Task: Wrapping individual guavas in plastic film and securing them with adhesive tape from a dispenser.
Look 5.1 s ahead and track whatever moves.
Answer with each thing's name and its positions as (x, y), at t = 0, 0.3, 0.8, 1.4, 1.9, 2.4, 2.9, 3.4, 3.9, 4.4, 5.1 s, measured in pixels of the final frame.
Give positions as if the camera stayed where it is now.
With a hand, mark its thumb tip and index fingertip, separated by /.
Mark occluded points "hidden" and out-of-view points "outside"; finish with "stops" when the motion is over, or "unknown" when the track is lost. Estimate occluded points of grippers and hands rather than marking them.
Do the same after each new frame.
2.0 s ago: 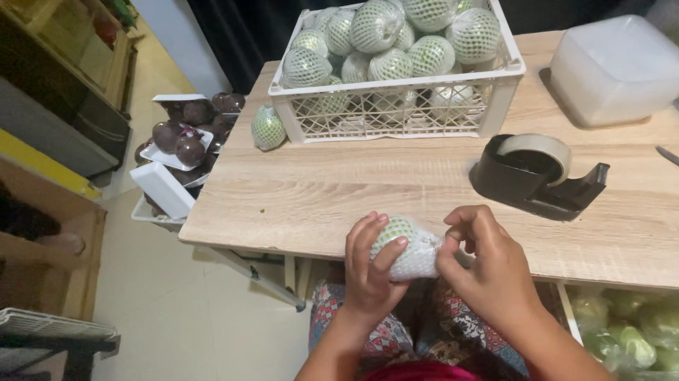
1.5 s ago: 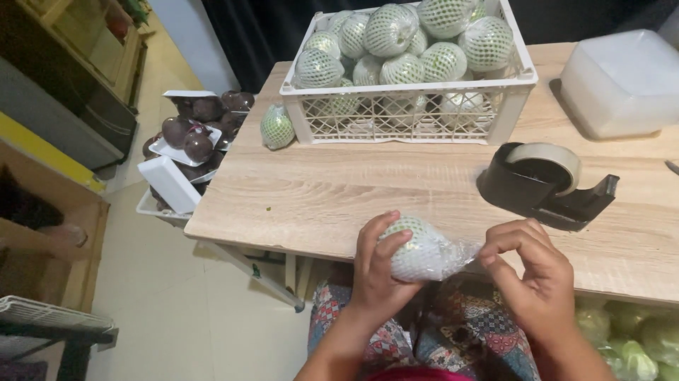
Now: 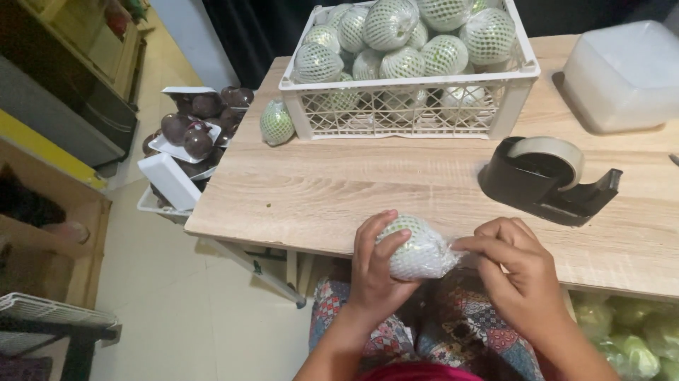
green guava in white foam net and plastic film: (415, 249) (409, 244) (426, 258) (462, 311) (436, 279) (455, 308) (443, 260) (482, 258) (457, 243) (411, 207) (411, 209)
left hand: (430, 267)/(405, 233) (429, 265)/(395, 227) (446, 287)/(412, 231) (475, 304)/(472, 275) (411, 242)/(436, 250) (430, 267)/(413, 267) (399, 231)/(409, 252) (476, 280)/(447, 281) (468, 280)/(457, 211) (420, 218)/(402, 185) (420, 218)/(405, 187)
right hand: (479, 253)/(454, 247) (472, 257)/(471, 254) (479, 267)/(470, 268) (467, 289)/(460, 291) (414, 325)/(429, 262) (455, 349)/(442, 277) (433, 302)/(488, 254) (501, 243)/(493, 246) (588, 193)/(588, 173) (584, 181)/(599, 196) (609, 190)/(615, 208)

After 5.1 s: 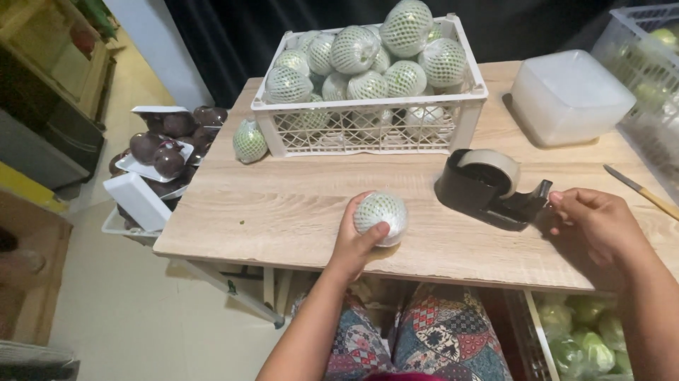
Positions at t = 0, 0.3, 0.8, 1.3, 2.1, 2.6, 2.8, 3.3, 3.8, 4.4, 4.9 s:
green guava in white foam net and plastic film: (380, 218) (377, 217) (401, 226) (401, 240) (407, 257) (435, 73) (459, 46) (446, 79) stops
green guava in white foam net and plastic film: (249, 142) (249, 142) (249, 142) (249, 142) (249, 142) (245, 140) (254, 140) (225, 145) (395, 243) (386, 252) (376, 255)
left hand: (387, 226)/(374, 198) (375, 220)/(369, 193) (394, 223)/(384, 203) (400, 238)/(385, 216) (392, 261)/(396, 230) (270, 152)/(236, 134) (273, 167)/(241, 132) (242, 152)/(186, 142) (393, 284)/(380, 212) (397, 278)/(380, 230) (388, 273)/(370, 238)
right hand: (551, 195)/(558, 210) (557, 195)/(556, 202) (494, 256)/(495, 211) (413, 261)/(416, 218) (405, 279)/(412, 220) (419, 84)/(436, 45) (451, 37)/(480, 9) (440, 86)/(449, 56) (395, 269)/(389, 213) (424, 239)/(436, 224) (400, 252)/(401, 225)

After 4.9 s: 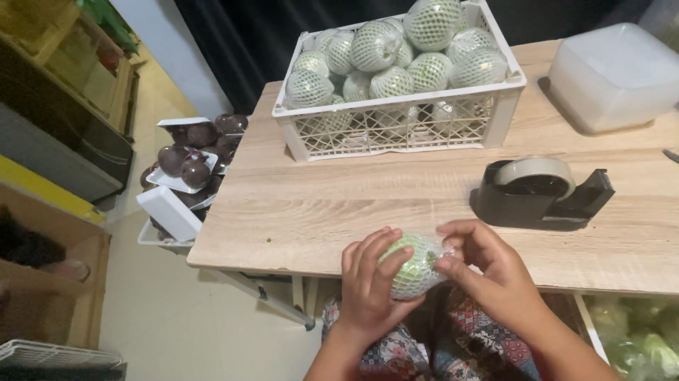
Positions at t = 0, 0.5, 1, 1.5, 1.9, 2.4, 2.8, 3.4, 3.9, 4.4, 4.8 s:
green guava in white foam net and plastic film: (412, 266) (422, 277) (431, 289) (464, 329) (471, 283) (473, 301) (389, 220) (393, 225) (384, 222) (366, 218) (426, 249)
left hand: (428, 286)/(407, 251) (454, 300)/(446, 262) (400, 253)/(425, 253) (417, 284)/(418, 308) (453, 300)/(431, 308) (473, 350)/(482, 266) (403, 235)/(376, 201) (410, 242)/(382, 204) (390, 228)/(375, 201) (360, 215)/(359, 199) (425, 246)/(409, 216)
right hand: (440, 264)/(438, 235) (441, 297)/(431, 287) (409, 327)/(411, 269) (513, 305)/(437, 280) (500, 276)/(460, 270) (466, 305)/(451, 276) (585, 169)/(571, 186) (614, 187)/(633, 199) (607, 197)/(610, 210) (646, 181)/(655, 159) (459, 281)/(458, 212)

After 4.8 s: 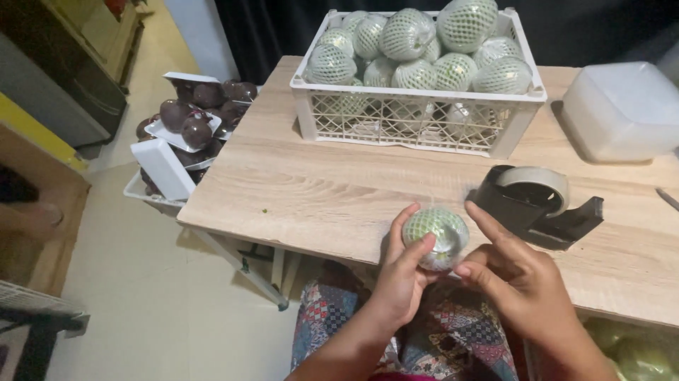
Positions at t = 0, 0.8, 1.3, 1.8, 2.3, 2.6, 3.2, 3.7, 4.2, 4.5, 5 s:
green guava in white foam net and plastic film: (435, 238) (426, 243) (456, 269) (432, 267) (424, 260) (425, 260) (428, 263) (421, 259) (445, 315) (441, 310) (436, 302)
left hand: (433, 237)/(419, 207) (441, 259)/(410, 219) (467, 319)/(461, 257) (452, 302)/(435, 233) (435, 283)/(425, 232) (432, 282)/(427, 234) (438, 280)/(432, 239) (438, 282)/(423, 231) (456, 341)/(452, 262) (449, 317)/(461, 303) (409, 262)/(428, 263)
right hand: (462, 273)/(472, 207) (438, 260)/(442, 230) (464, 304)/(452, 240) (479, 280)/(480, 267) (478, 274)/(475, 281) (455, 284)/(452, 272) (460, 284)/(467, 258) (450, 282)/(452, 266) (460, 302)/(450, 307) (463, 321)/(439, 315) (427, 338)/(431, 289)

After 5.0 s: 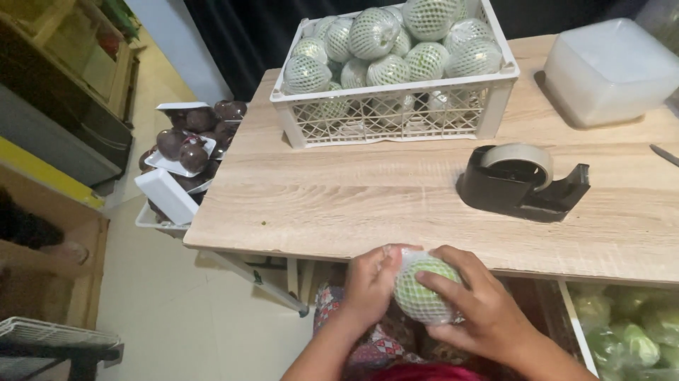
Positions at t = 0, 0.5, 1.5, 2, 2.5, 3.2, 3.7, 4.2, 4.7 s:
green guava in white foam net and plastic film: (429, 288) (447, 292) (451, 257) (389, 208) (383, 205) (420, 220) (425, 237) (412, 234) (356, 174)
black tape dispenser with tape roll: (520, 183) (520, 183) (520, 183) (520, 183) (503, 181) (498, 184) (498, 184) (498, 184) (513, 187)
left hand: (397, 252)/(418, 251) (403, 250)/(408, 279) (454, 300)/(445, 224) (398, 221)/(376, 190) (387, 215)/(371, 191) (414, 224)/(400, 197) (394, 230)/(410, 205) (411, 244)/(391, 211) (344, 172)/(328, 157)
right hand: (425, 324)/(421, 276) (498, 278)/(430, 275) (528, 201)/(518, 201) (563, 167)/(582, 175) (589, 195)/(587, 203) (507, 253)/(505, 254) (433, 263)/(434, 267) (425, 262)/(480, 255) (534, 220)/(573, 169)

